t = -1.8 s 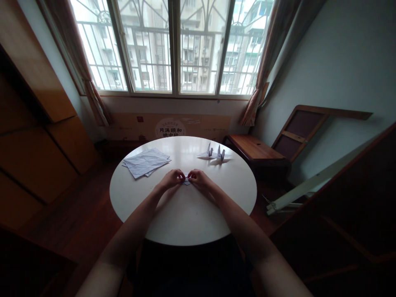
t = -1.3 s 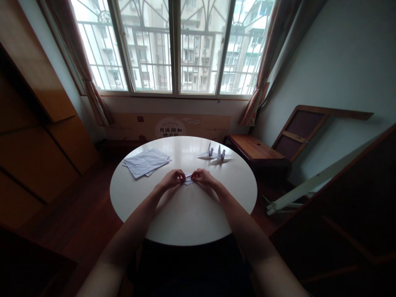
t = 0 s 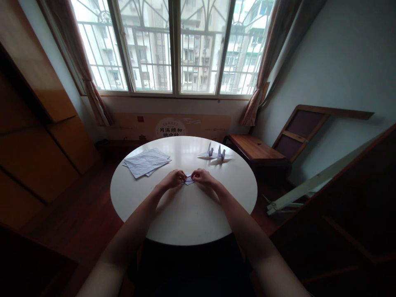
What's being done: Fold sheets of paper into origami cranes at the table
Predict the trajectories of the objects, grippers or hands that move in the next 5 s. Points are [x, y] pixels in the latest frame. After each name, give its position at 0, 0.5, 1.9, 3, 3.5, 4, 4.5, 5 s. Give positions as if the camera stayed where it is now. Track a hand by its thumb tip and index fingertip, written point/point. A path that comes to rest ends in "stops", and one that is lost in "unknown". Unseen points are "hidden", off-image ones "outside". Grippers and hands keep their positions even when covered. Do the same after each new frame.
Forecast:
left hand: [179, 180]/[187, 182] [182, 181]/[189, 181] [187, 183]/[189, 182] [187, 183]/[189, 182] [186, 183]/[189, 182] [184, 180]/[188, 180] [184, 175]/[186, 176] [186, 177]/[188, 178]

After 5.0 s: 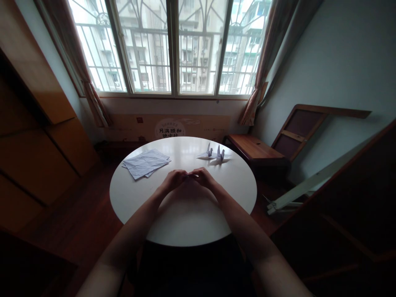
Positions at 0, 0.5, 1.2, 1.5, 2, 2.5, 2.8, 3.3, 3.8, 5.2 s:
left hand: [185, 177]/[187, 178] [185, 178]/[184, 177] [184, 182]/[184, 180] [184, 183]/[184, 183] [185, 180]/[184, 174] [185, 186]/[186, 182] [186, 182]/[187, 182] stops

